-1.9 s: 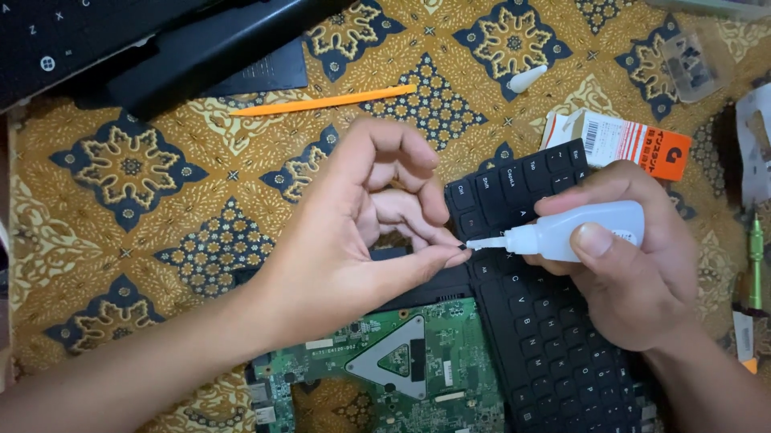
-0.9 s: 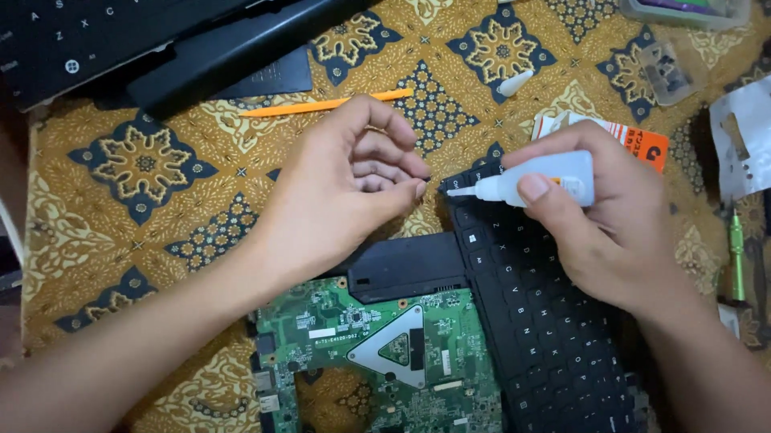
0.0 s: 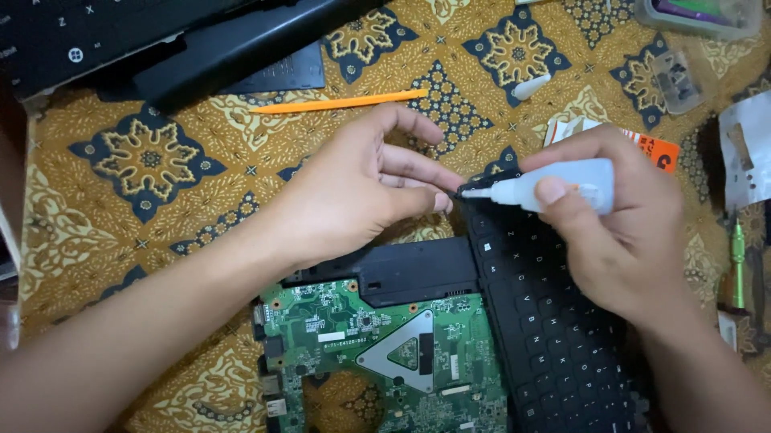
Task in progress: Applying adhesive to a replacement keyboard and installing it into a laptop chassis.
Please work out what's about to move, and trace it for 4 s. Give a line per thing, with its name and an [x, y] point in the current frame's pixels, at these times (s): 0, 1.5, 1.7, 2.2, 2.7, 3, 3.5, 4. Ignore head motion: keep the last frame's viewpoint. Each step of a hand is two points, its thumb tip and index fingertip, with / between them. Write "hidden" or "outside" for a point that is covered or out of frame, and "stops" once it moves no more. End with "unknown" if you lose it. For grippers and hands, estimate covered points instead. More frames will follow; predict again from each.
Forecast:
translucent white glue bottle: [559, 188] [482, 309] [475, 302] [412, 174] [435, 189] [429, 198] [427, 195] [454, 204]
small white conical glue cap: [530, 87] [530, 87] [530, 87] [530, 87] [492, 175] [453, 196] [438, 198] [490, 193]
left hand: [446, 203]/[440, 146] [526, 325]/[515, 290] [520, 314]/[513, 278] [445, 176]/[431, 161] [460, 205]/[456, 186] [455, 209]/[454, 192] [460, 216]/[458, 193] [401, 211]/[417, 155]
right hand: [548, 178]/[537, 167] [527, 310]/[532, 286] [527, 301]/[527, 288] [554, 92]/[556, 46] [512, 186]/[508, 162] [474, 211]/[456, 188] [505, 191]/[459, 198] [497, 213]/[491, 192]

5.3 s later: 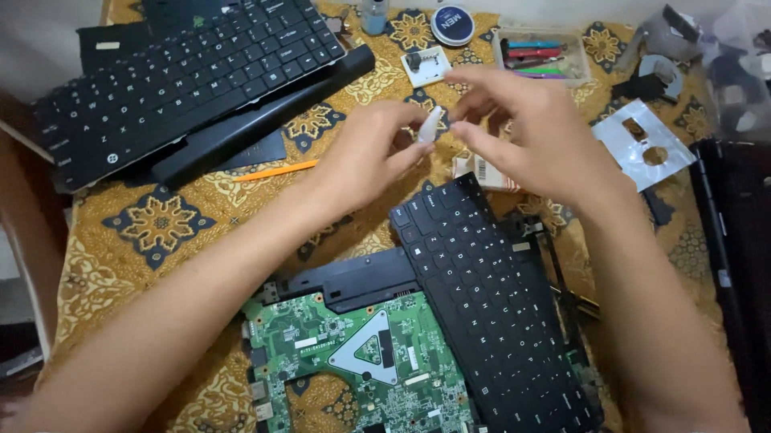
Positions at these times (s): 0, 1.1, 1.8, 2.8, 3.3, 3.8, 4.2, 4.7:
translucent white glue bottle: [428, 131] [448, 120] [449, 144] hidden hidden hidden hidden hidden
small white conical glue cap: [435, 114] [418, 92] [429, 91] hidden hidden hidden hidden hidden
orange and white glue box: [496, 174] [494, 142] [495, 158] [505, 124] [709, 45] outside [769, 19] [766, 20]
left hand: [431, 145]/[429, 140] [447, 124]/[456, 104] [447, 140]/[460, 127] [474, 111]/[491, 95] [372, 190]/[376, 146] [354, 213]/[367, 192] [351, 212]/[362, 199] [335, 203]/[341, 196]
right hand: [462, 127]/[443, 89] [477, 177]/[474, 110] [482, 193]/[464, 129] [468, 159]/[481, 91] [706, 17]/[698, 41] outside outside outside

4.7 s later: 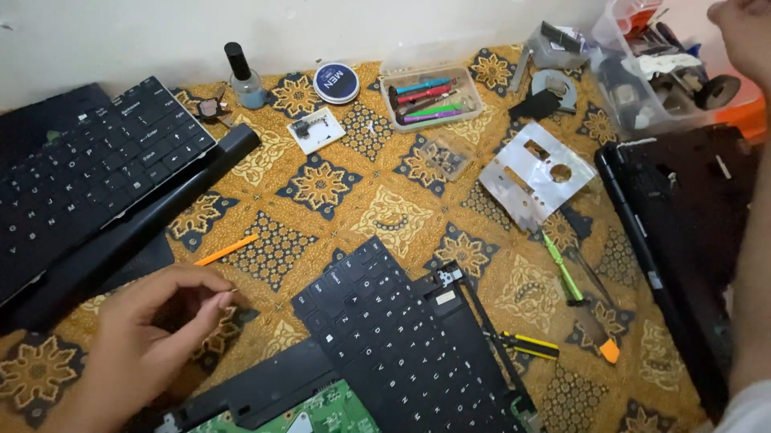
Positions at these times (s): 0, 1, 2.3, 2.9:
left hand: [225, 303]/[232, 292] [277, 311]/[270, 292] [285, 312]/[294, 290] [287, 316]/[290, 308]
right hand: outside/[747, 23] [368, 266]/[361, 229] [384, 271]/[379, 227] [381, 275]/[378, 229]

